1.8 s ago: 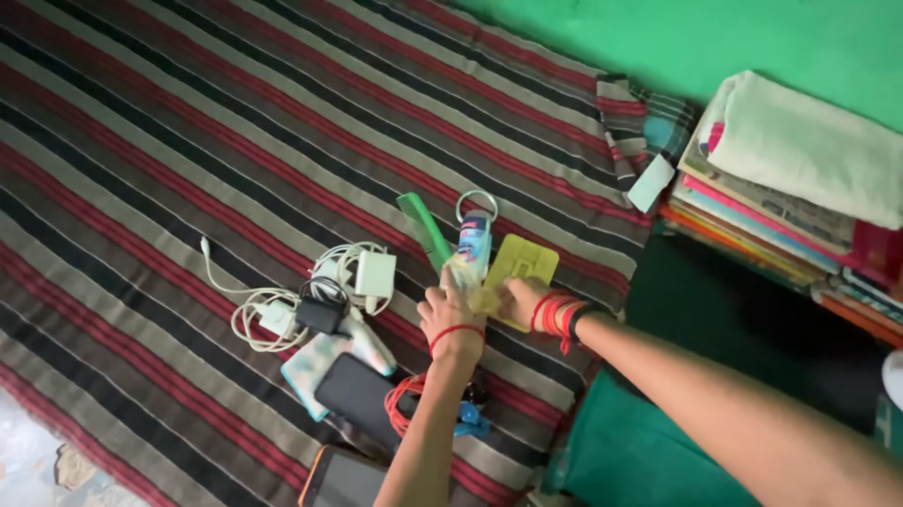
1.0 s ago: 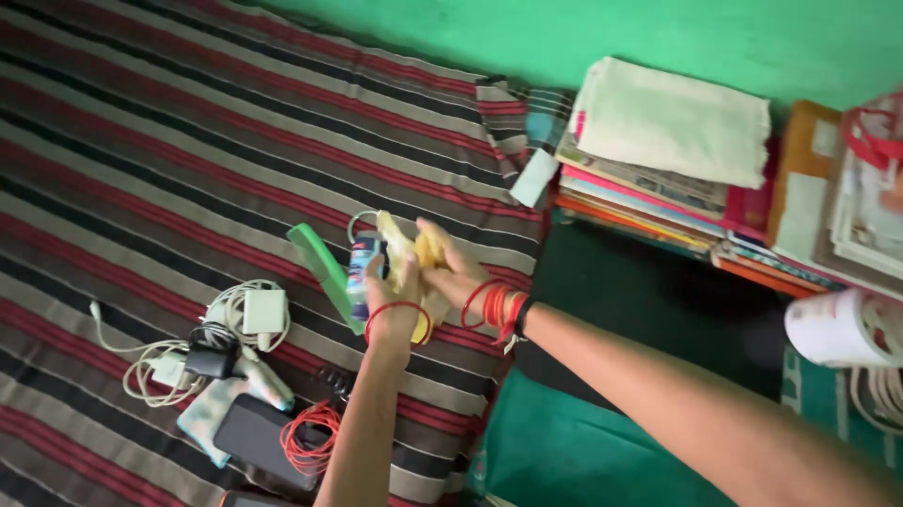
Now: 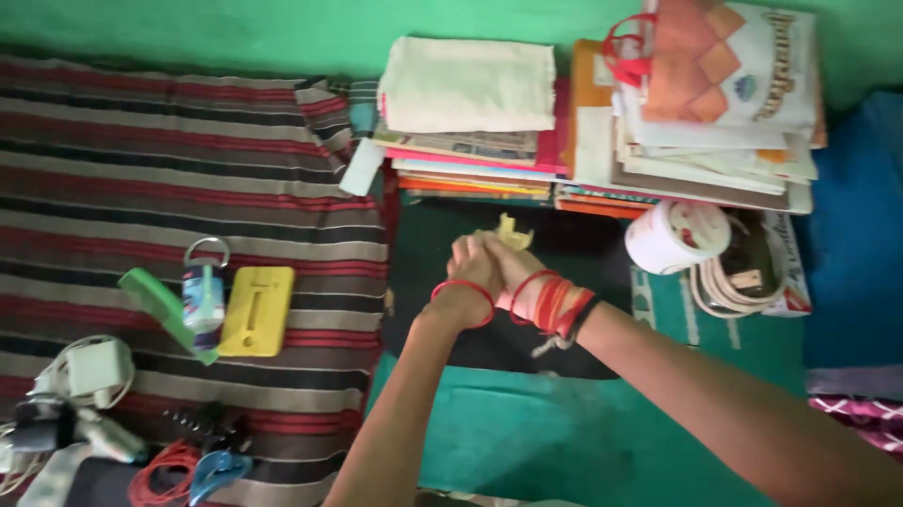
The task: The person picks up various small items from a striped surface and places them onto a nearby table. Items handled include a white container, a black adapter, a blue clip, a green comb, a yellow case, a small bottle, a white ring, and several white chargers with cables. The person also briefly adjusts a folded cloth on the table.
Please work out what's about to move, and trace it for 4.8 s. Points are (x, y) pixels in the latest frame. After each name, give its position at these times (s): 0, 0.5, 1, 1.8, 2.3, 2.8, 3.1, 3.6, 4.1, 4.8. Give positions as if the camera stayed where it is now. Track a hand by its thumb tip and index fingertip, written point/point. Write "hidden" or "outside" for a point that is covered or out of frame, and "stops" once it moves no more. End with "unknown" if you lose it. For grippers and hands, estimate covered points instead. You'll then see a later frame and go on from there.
crumpled yellowish plastic packet: (511, 235) (727, 235) (745, 259) (754, 244) (801, 260) (798, 246) (790, 250) (787, 249) (801, 246) (783, 236)
white cream jar: (677, 235) (677, 235) (669, 249) (653, 265) (660, 265) (654, 270) (646, 271) (647, 271) (663, 261) (674, 233)
left hand: (496, 273)/(477, 238) (613, 284)/(583, 230) (695, 274)/(673, 223) (701, 298)/(704, 267) (698, 292)/(702, 269) (696, 274)/(713, 245) (689, 268)/(705, 244) (691, 269)/(706, 243) (712, 264)/(723, 226) (670, 234)/(688, 206)
right hand: (485, 231)/(471, 241) (729, 226)/(731, 225) (737, 254)/(758, 253) (760, 250)/(767, 219) (796, 259)/(836, 242) (809, 237)/(810, 216) (768, 242)/(780, 237) (759, 242)/(779, 244) (770, 249)/(801, 235) (672, 229)/(669, 213)

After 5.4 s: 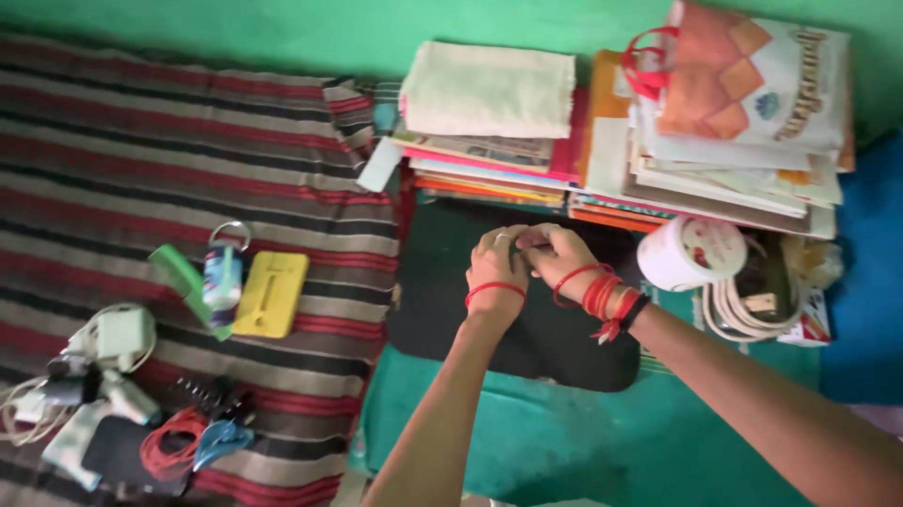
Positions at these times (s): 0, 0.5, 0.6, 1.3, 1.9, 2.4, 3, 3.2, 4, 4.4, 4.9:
black claw hair clip: (199, 390) (199, 390) (199, 390) (193, 379) (189, 370) (193, 333) (388, 273) (460, 272) (648, 281) (673, 307) (676, 296)
left hand: (517, 256)/(524, 228) (367, 277)/(372, 250) (337, 282)/(333, 259) (200, 361)/(194, 335) (231, 359)/(202, 368) (235, 314)/(230, 320) (414, 280)/(407, 266) (475, 283)/(469, 268) (622, 295)/(615, 289) (665, 320)/(650, 310) (663, 324)/(662, 330)
right hand: (523, 249)/(521, 243) (385, 262)/(380, 260) (358, 269)/(349, 266) (220, 346)/(220, 339) (225, 379)/(230, 367) (236, 347)/(231, 314) (411, 292)/(417, 274) (475, 293)/(479, 275) (655, 295)/(647, 296) (669, 331)/(664, 336) (663, 324)/(677, 342)

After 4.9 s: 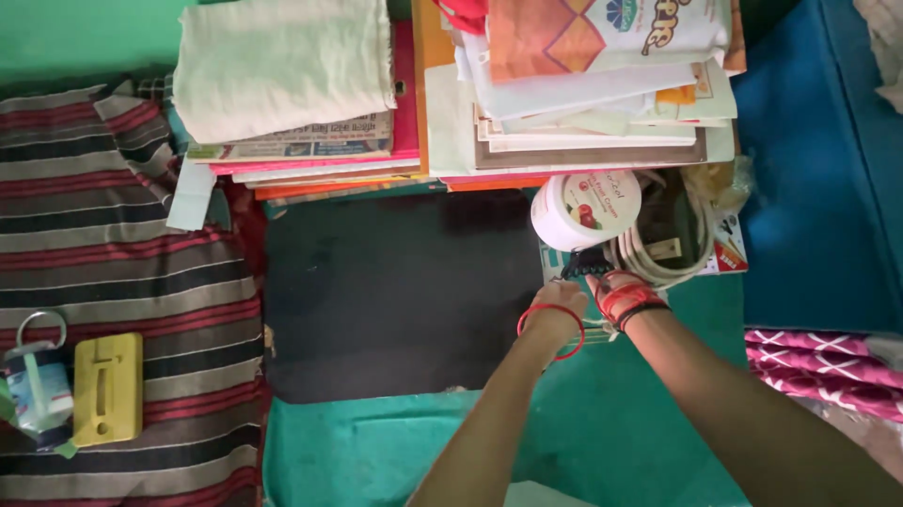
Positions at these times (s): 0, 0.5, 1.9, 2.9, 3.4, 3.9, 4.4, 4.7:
small dark hair clip: outside outside outside outside (240, 418) (517, 323) (575, 301) (579, 298)
left hand: (578, 297)/(580, 300) (553, 292)/(542, 277) (151, 459)/(144, 440) (126, 506)/(107, 471) (268, 406)/(252, 369) (449, 366)/(443, 328) (489, 343)/(490, 303) (498, 340)/(502, 303)
right hand: (588, 276)/(607, 290) (594, 283)/(589, 289) (168, 442)/(164, 438) (131, 483)/(120, 462) (287, 374)/(290, 364) (545, 293)/(538, 296) (592, 295)/(581, 296) (592, 301)/(583, 298)

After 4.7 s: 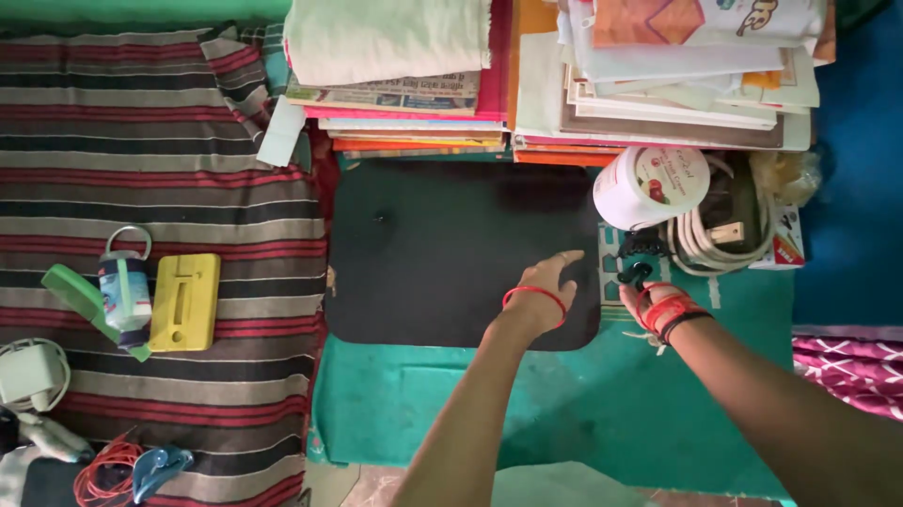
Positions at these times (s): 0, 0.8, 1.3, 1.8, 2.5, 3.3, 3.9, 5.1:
blue hair clip: (159, 469) (159, 469) (159, 469) (159, 469) (171, 464) (358, 338) (619, 263) (638, 253)
left hand: (571, 285)/(577, 252) (545, 271)/(556, 247) (438, 260)/(441, 235) (260, 347)/(255, 326) (198, 467)/(177, 431) (380, 346)/(357, 304) (595, 340)/(597, 300) (617, 282)/(620, 251)
right hand: (645, 283)/(636, 279) (620, 262)/(617, 264) (449, 244)/(445, 248) (265, 330)/(261, 340) (184, 432)/(203, 424) (392, 311)/(393, 306) (632, 255)/(626, 255) (652, 237)/(649, 238)

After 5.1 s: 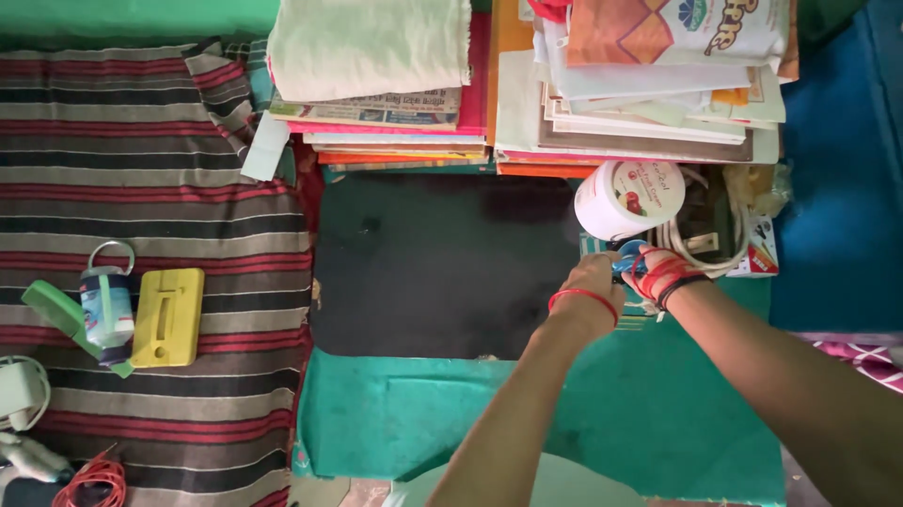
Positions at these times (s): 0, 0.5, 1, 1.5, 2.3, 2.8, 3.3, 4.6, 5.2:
blue hair clip: (629, 259) (636, 262) (630, 323) stops
green comb: (73, 324) (73, 324) (73, 324) (73, 324) (73, 324) (144, 310) (121, 336) (464, 304) (647, 320)
left hand: (611, 285)/(613, 255) (595, 280)/(595, 248) (539, 297)/(538, 267) (376, 316)/(348, 287) (117, 409)/(89, 394) (203, 377)/(180, 356) (143, 383)/(152, 371) (383, 348)/(384, 333) (515, 335)/(513, 322)
right hand: (643, 244)/(639, 245) (657, 247)/(646, 244) (569, 248)/(567, 247) (387, 271)/(389, 278) (140, 389)/(146, 389) (194, 366)/(199, 349) (150, 378)/(151, 381) (477, 306)/(480, 306) (656, 324)/(656, 329)

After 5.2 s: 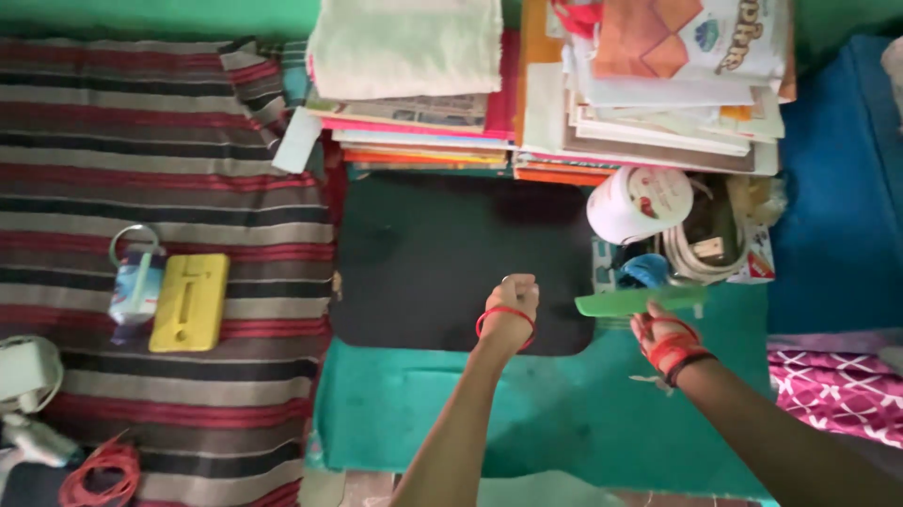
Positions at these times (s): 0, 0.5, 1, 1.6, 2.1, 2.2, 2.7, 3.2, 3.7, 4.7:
green comb: (641, 300) (696, 323) (690, 337) (688, 323) (682, 316) (684, 316) (683, 312) (683, 312) (683, 312) hidden
flat yellow plastic case: (189, 303) (189, 303) (189, 303) (189, 303) (189, 303) (189, 303) (189, 303) (189, 303) (189, 303) (175, 321)
left hand: (532, 287)/(529, 280) (543, 298)/(545, 290) (544, 295)/(546, 287) (538, 297)/(541, 287) (536, 293)/(540, 282) (536, 292)/(540, 281) (495, 290)/(499, 276) (385, 305)/(391, 291) (232, 346)/(237, 328) (194, 350)/(150, 337)
right hand: (648, 304)/(648, 309) (680, 335)/(687, 335) (679, 354)/(683, 357) (660, 330)/(666, 331) (667, 327)/(669, 333) (664, 321)/(662, 325) (569, 264)/(575, 260) (421, 280)/(420, 273) (228, 340)/(224, 339) (193, 317)/(210, 306)

